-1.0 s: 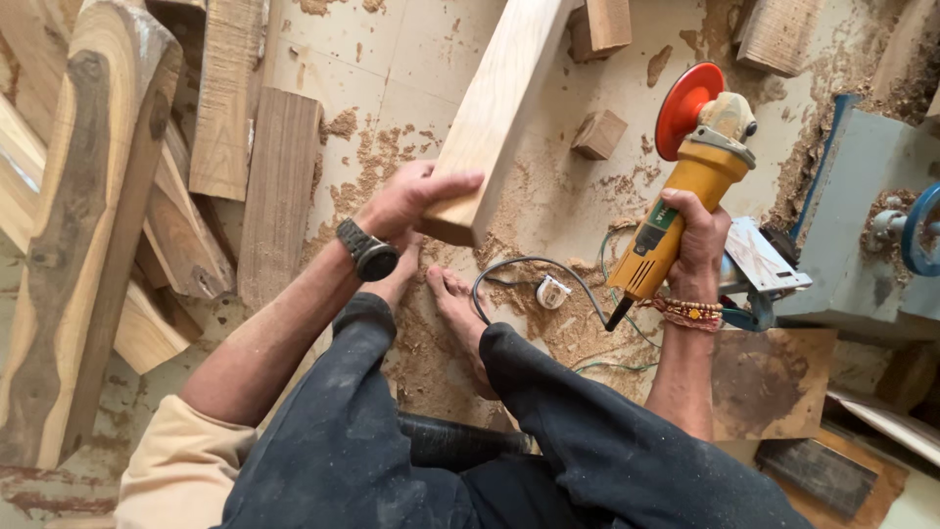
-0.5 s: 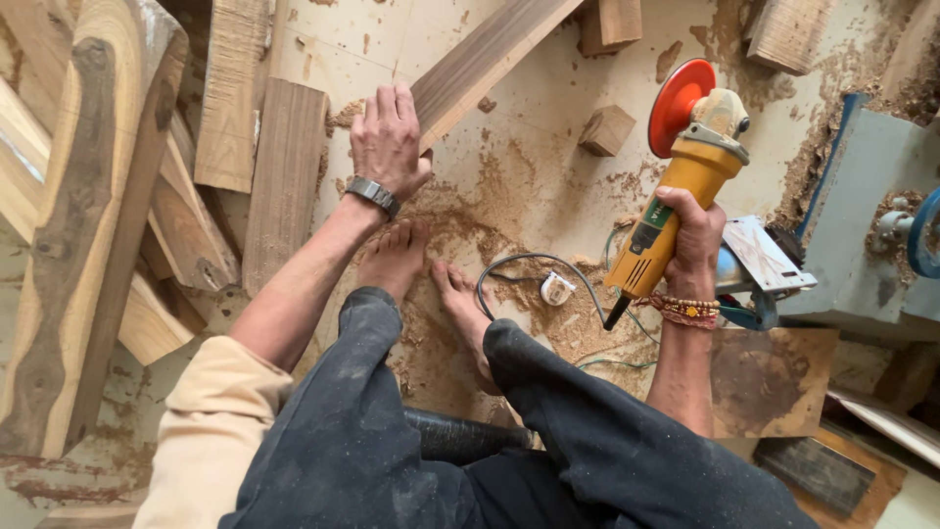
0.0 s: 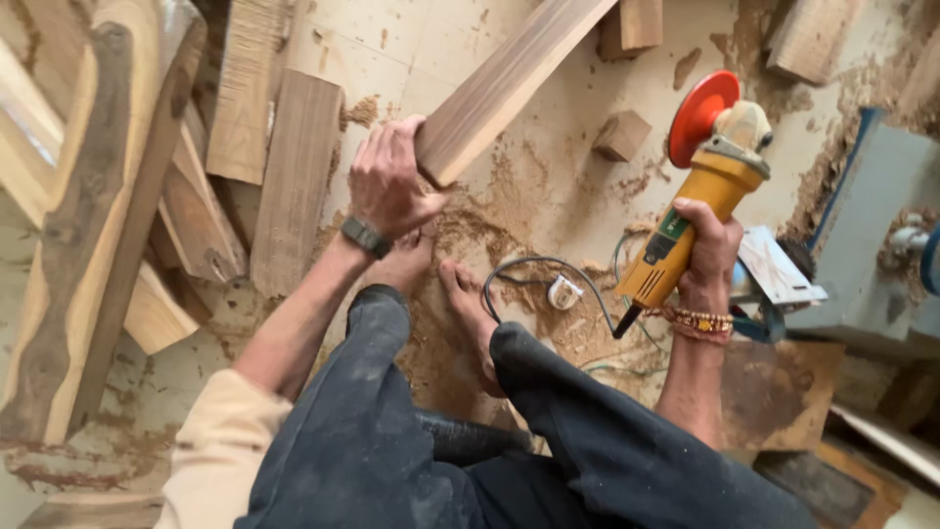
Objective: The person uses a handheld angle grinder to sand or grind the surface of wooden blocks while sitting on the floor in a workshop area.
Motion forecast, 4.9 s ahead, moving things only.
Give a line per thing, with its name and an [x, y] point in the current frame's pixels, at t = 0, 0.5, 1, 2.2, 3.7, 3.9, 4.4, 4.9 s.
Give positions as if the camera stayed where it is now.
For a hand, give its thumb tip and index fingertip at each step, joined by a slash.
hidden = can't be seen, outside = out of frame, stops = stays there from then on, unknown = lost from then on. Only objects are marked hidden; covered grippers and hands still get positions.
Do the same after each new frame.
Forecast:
yellow angle grinder with red disc: [705, 195] [697, 199] [702, 197] [676, 190] [659, 174] [659, 167] [670, 161] [739, 183]
long pale squared wooden block: [511, 76] [606, 77] [643, 45] [439, 98] stops
left hand: [452, 172]/[418, 114] [652, 141]/[609, 47] [696, 102]/outside outside [489, 280]/[495, 239] [570, 276]/[572, 217] [592, 259]/[592, 200] [423, 258]/[415, 224]
right hand: [685, 195]/[682, 189] [681, 204]/[681, 199] [680, 200]/[683, 197] [656, 198]/[655, 195] [656, 177]/[638, 173] [669, 143]/[638, 145] [683, 138]/[644, 144] [758, 181]/[708, 158]

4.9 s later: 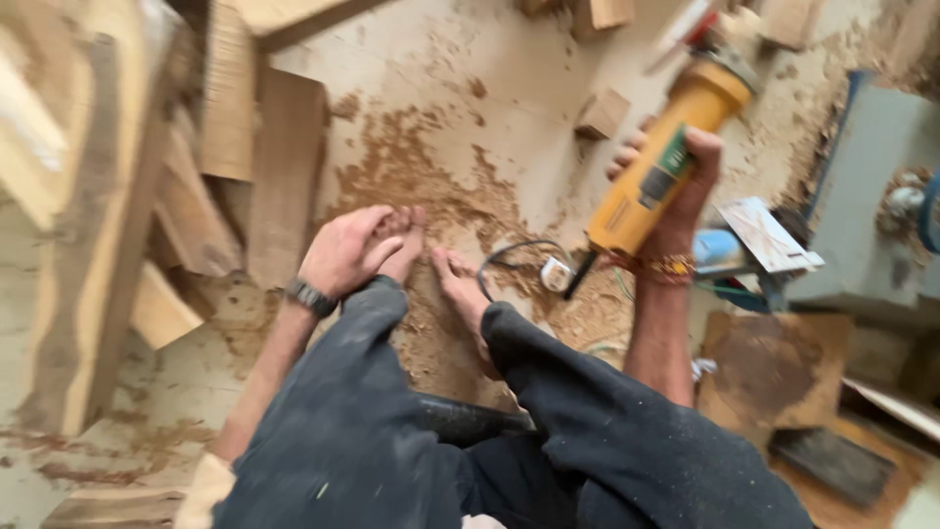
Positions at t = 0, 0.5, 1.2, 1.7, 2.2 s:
yellow angle grinder with red disc: [680, 140] [688, 168] [679, 196] [664, 236] [637, 235]
long pale squared wooden block: [305, 15] [305, 15] outside [333, 262] [28, 503]
left hand: [398, 244]/[389, 214] [288, 128]/[244, 52] [405, 70]/[380, 21] [369, 146]/[350, 86] [433, 169]/[380, 100]
right hand: [694, 133]/[651, 121] [664, 182]/[660, 167] [654, 210]/[646, 195] [645, 244]/[630, 231] [613, 261]/[604, 245]

